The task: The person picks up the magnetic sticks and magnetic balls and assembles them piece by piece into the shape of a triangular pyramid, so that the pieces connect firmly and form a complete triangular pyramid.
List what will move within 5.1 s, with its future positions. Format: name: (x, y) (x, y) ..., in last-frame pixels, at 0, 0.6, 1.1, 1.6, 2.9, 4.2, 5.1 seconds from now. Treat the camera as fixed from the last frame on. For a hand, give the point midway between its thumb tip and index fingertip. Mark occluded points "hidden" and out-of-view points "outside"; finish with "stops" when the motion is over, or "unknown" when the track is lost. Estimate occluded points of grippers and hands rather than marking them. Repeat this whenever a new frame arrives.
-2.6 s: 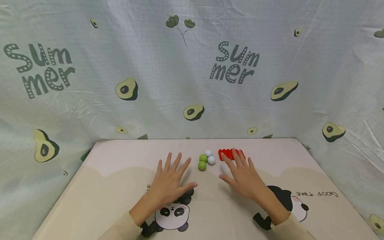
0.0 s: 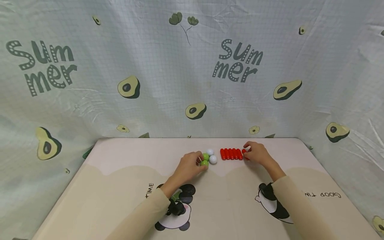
green magnetic ball: (205, 164) (204, 165) (200, 167) (195, 171) (188, 177) (191, 186) (192, 191)
red magnetic stick: (245, 153) (246, 152) (244, 153) (232, 164) (211, 185) (208, 191) (205, 193)
left hand: (203, 165) (202, 165) (199, 167) (194, 170) (187, 177) (190, 186) (192, 191)
right hand: (242, 152) (244, 153) (242, 153) (231, 167) (209, 187) (206, 193) (204, 195)

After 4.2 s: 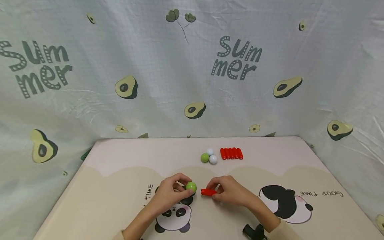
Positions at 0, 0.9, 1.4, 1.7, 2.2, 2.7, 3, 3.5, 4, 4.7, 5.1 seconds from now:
green magnetic ball: (191, 187) (192, 192) (190, 194) stops
left hand: (190, 186) (192, 192) (190, 193) stops
right hand: (207, 193) (205, 195) (204, 193) (204, 194) (206, 194) (209, 187) (210, 185) (214, 180) (213, 168) (210, 159) (210, 159)

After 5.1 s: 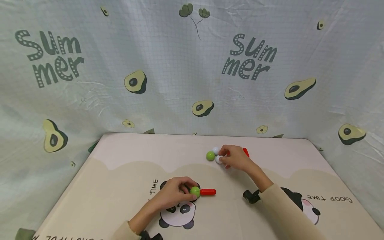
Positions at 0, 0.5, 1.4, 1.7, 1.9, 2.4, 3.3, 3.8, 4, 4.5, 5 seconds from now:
white magnetic ball: (219, 159) (219, 162) (221, 169) (222, 175) (222, 178) (219, 183) (217, 186) stops
right hand: (216, 158) (216, 160) (217, 169) (217, 175) (217, 178) (214, 182) (212, 186) stops

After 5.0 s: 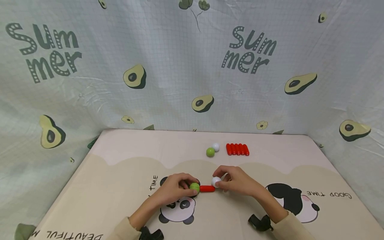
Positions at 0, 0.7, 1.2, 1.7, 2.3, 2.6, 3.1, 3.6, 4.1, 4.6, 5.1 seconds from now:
right hand: (212, 181) (212, 181) (211, 181) (213, 183) (214, 185) (214, 185) (215, 183) (231, 156) (243, 142) (243, 147) (246, 150)

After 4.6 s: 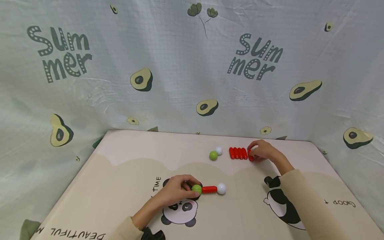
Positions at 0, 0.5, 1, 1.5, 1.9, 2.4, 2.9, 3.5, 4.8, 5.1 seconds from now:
red magnetic stick: (251, 155) (254, 157) (257, 158) (252, 159) (240, 163) (228, 170) (224, 173) (222, 174) stops
right hand: (246, 152) (249, 156) (252, 156) (247, 157) (235, 161) (224, 168) (220, 170) (217, 171) stops

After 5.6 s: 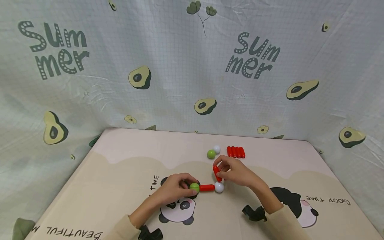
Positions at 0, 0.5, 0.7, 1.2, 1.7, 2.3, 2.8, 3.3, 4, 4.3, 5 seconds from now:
white magnetic ball: (217, 149) (217, 149) (217, 149) (217, 149) (217, 149) (217, 149) (217, 149) (216, 150) (219, 146) (216, 149) (211, 164)
right hand: (214, 171) (213, 171) (213, 171) (214, 170) (212, 170) (211, 174) (215, 162) (215, 147) (215, 145) (211, 150) (207, 164)

